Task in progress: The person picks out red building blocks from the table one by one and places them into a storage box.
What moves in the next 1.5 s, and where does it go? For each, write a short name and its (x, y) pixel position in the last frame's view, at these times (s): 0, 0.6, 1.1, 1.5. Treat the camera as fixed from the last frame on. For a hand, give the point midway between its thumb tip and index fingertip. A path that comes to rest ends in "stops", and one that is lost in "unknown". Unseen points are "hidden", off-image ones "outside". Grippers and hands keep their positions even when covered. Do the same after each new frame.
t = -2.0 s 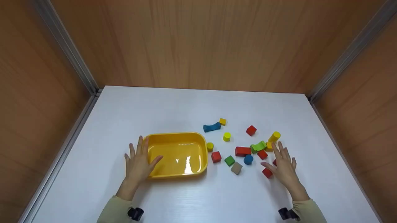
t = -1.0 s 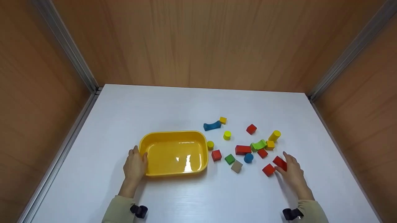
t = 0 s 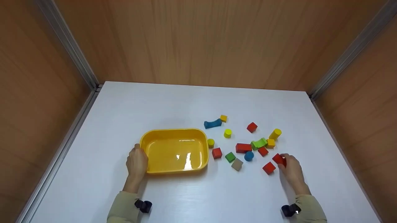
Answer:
red rectangular block: (279, 160) (274, 152) (260, 146) (245, 143)
right hand: (277, 160) (272, 153) (256, 146) (241, 143)

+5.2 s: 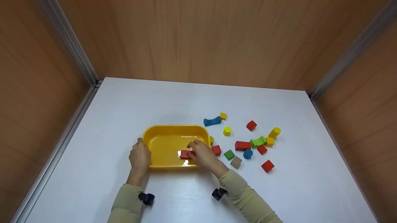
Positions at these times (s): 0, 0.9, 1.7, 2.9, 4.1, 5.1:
red cube: (216, 150) (216, 150) (216, 150) (215, 151) (213, 144) (197, 140)
right hand: (185, 152) (208, 145) (211, 149) (209, 151) (206, 146) (191, 143)

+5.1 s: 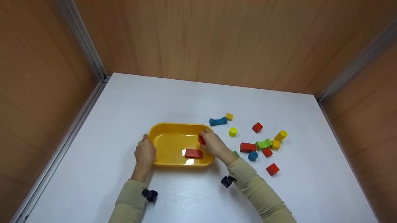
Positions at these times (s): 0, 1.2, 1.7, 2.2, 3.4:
right hand: (196, 142) (194, 144) (196, 145) (198, 142) (232, 142)

